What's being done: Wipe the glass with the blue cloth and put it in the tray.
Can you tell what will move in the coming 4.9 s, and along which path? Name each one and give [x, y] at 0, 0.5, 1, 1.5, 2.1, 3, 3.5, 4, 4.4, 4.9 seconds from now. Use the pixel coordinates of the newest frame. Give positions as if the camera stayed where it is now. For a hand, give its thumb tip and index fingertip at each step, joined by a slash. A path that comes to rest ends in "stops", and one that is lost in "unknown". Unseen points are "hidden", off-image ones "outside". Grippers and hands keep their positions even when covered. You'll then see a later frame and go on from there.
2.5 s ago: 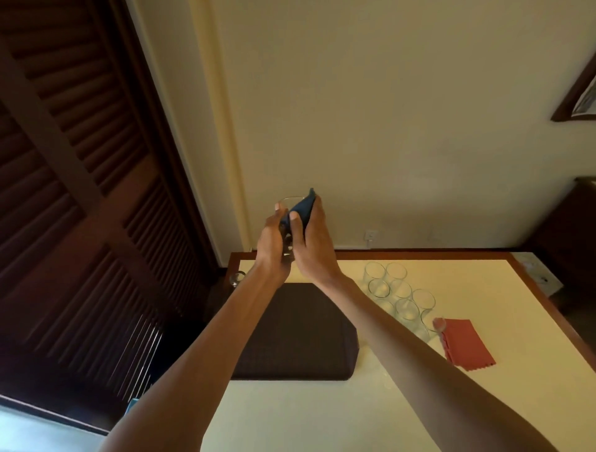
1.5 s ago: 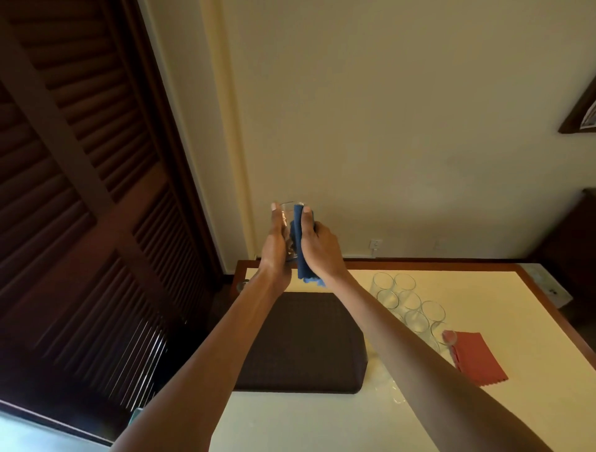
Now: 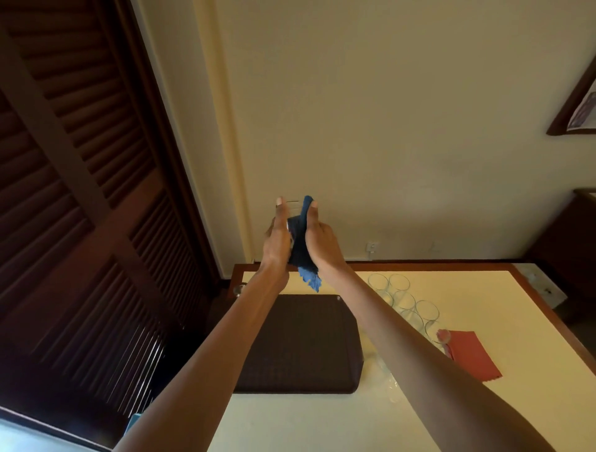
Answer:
clear drinking glass: [293, 230] [299, 233] [298, 228] [295, 230] [298, 226] [297, 222] [296, 227] [299, 230] [303, 223] [305, 225]
blue cloth: [301, 242] [311, 209] [303, 232] [304, 252] [308, 241] [302, 245] [306, 235] [311, 216] [308, 251] [318, 228]
left hand: [282, 199]/[306, 218] [283, 209]/[313, 217] [283, 204]/[298, 222] [290, 199]/[304, 217] [288, 195]/[312, 215] [287, 201]/[303, 218] [282, 193]/[301, 212] [289, 212]/[310, 218] [296, 188]/[308, 212] [291, 201]/[318, 209]
right hand: [311, 203]/[290, 230] [303, 203]/[309, 202] [296, 229]/[302, 225] [310, 213]/[290, 238] [317, 199]/[292, 228] [301, 218]/[298, 232] [316, 196]/[297, 223] [300, 213]/[308, 211] [317, 210]/[299, 239] [324, 187]/[312, 213]

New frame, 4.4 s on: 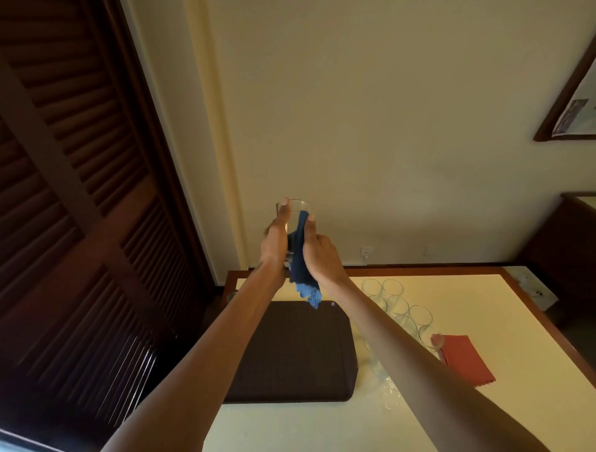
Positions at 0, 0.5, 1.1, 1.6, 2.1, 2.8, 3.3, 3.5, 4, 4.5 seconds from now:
clear drinking glass: [294, 230] [297, 232] [299, 233] [297, 222] [301, 231] [298, 234] [298, 239] [303, 240] [299, 225] [311, 260]
blue cloth: [300, 258] [309, 235] [312, 213] [300, 259] [313, 234] [309, 239] [314, 220] [312, 251] [313, 276] [326, 277]
left hand: [287, 196]/[300, 219] [282, 208]/[309, 217] [289, 211]/[309, 219] [291, 195]/[304, 216] [284, 204]/[312, 223] [284, 201]/[306, 216] [285, 213]/[310, 223] [303, 209]/[307, 219] [300, 198]/[281, 204] [302, 237]/[304, 254]
right hand: [309, 217]/[291, 246] [315, 195]/[304, 220] [302, 211]/[311, 209] [304, 223]/[299, 239] [320, 193]/[304, 222] [320, 199]/[303, 226] [307, 212]/[307, 220] [325, 210]/[305, 240] [335, 237]/[306, 255] [342, 242]/[327, 254]

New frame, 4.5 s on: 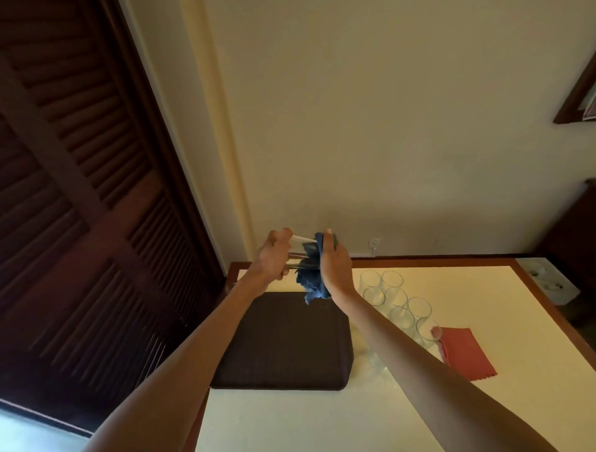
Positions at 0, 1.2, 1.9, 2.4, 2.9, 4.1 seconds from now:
clear drinking glass: [298, 252] [276, 243] [269, 240] [269, 237] [266, 237] [288, 254]
blue cloth: [313, 268] [302, 260] [288, 248] [291, 253] [291, 254] [307, 265]
left hand: [288, 229]/[291, 246] [264, 223]/[268, 239] [256, 225]/[268, 243] [256, 216]/[267, 237] [256, 212]/[262, 232] [272, 234]/[283, 252]
right hand: [329, 233]/[315, 246] [300, 228]/[292, 250] [293, 220]/[288, 234] [292, 219]/[285, 235] [291, 219]/[284, 240] [315, 233]/[298, 246]

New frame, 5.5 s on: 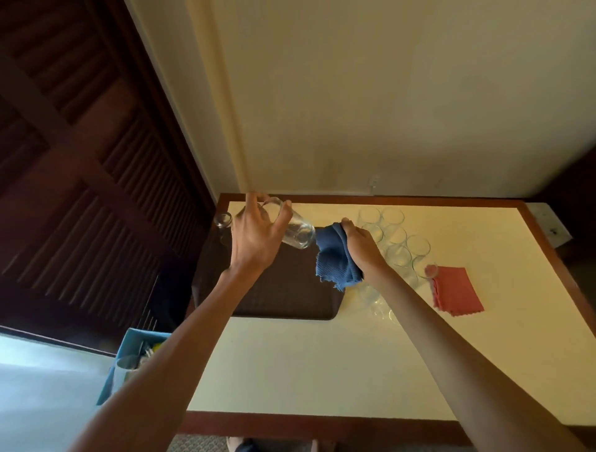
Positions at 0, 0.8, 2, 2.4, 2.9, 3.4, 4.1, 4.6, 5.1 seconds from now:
clear drinking glass: [290, 225] [286, 284] [282, 290] [282, 290] [282, 290] [282, 290] [282, 290] [281, 290] [277, 273]
blue cloth: [336, 255] [336, 287] [264, 205] [262, 186] [273, 199] [287, 221] [297, 268] [309, 270] [301, 272]
left hand: [285, 199]/[267, 199] [298, 291]/[284, 272] [250, 189]/[238, 187] [242, 190]/[245, 169] [259, 200]/[250, 193] [277, 205]/[277, 202] [278, 259]/[278, 249] [295, 312]/[279, 282] [288, 290]/[284, 264]
right hand: [344, 219]/[333, 235] [341, 256]/[333, 271] [282, 218]/[283, 209] [271, 198]/[278, 174] [289, 200]/[298, 206] [287, 219]/[291, 225] [298, 277]/[291, 276] [302, 263]/[306, 280] [294, 268]/[307, 284]

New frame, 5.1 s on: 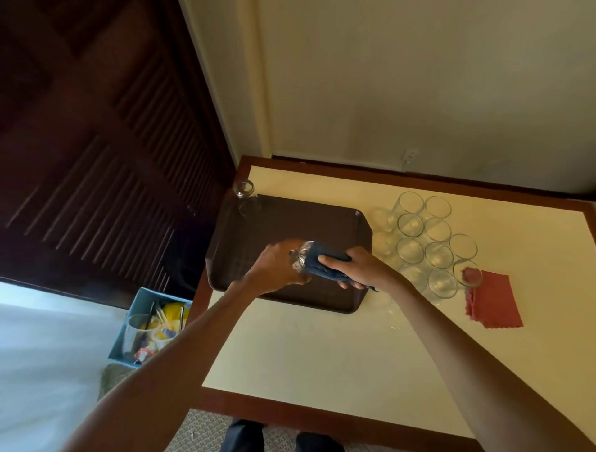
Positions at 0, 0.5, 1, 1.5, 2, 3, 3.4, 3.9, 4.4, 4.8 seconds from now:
clear drinking glass: [299, 258] [295, 207] [292, 177] [281, 161] [279, 154] [267, 152] [274, 143] [277, 139] [269, 142] [262, 146]
blue cloth: [328, 263] [318, 215] [297, 179] [288, 159] [287, 157] [278, 157] [278, 160] [281, 155] [277, 150] [270, 145]
left hand: [309, 279]/[308, 248] [299, 237]/[306, 189] [277, 137]/[287, 163] [266, 139]/[274, 151] [261, 126]/[272, 141] [245, 101]/[266, 130] [252, 82]/[265, 114] [255, 75]/[257, 115] [243, 77]/[256, 121] [244, 85]/[263, 125]
right hand: [321, 257]/[332, 276] [314, 208]/[315, 215] [282, 165]/[308, 169] [304, 157]/[309, 146] [297, 146]/[302, 149] [279, 142]/[292, 152] [256, 115]/[267, 167] [260, 113]/[275, 156] [277, 133]/[286, 143] [298, 124]/[298, 135]

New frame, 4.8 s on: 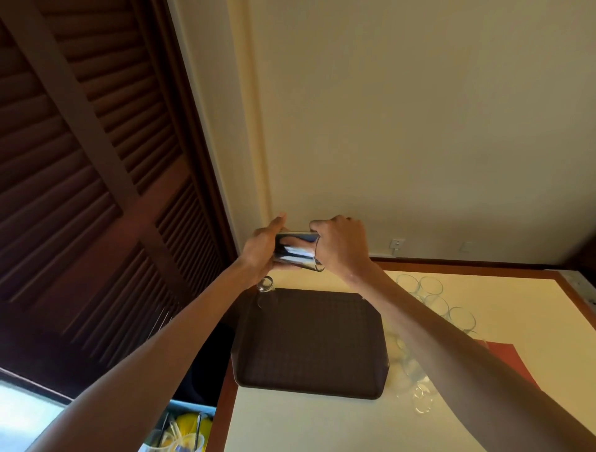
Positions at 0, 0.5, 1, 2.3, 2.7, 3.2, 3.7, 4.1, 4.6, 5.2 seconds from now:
clear drinking glass: [297, 251] [298, 250] [301, 253] [312, 252] [310, 258] [291, 253] [285, 272] [289, 284] [287, 287] [282, 283]
blue cloth: [302, 250] [302, 252] [305, 258] [314, 259] [314, 258] [319, 287] [327, 317] [329, 316] [332, 319] [357, 320]
left hand: [286, 215]/[298, 237] [286, 215]/[298, 236] [287, 213]/[300, 237] [300, 219]/[298, 239] [305, 230]/[309, 249] [283, 233]/[285, 236] [292, 269]/[280, 257] [298, 286]/[287, 271] [295, 294]/[285, 278] [310, 286]/[311, 276]
right hand: [320, 234]/[321, 242] [318, 236]/[320, 246] [314, 245]/[320, 253] [300, 235]/[314, 259] [302, 243]/[333, 258] [303, 271]/[312, 287] [328, 307]/[327, 309] [335, 305]/[330, 304] [318, 302]/[327, 313] [355, 298]/[354, 302]

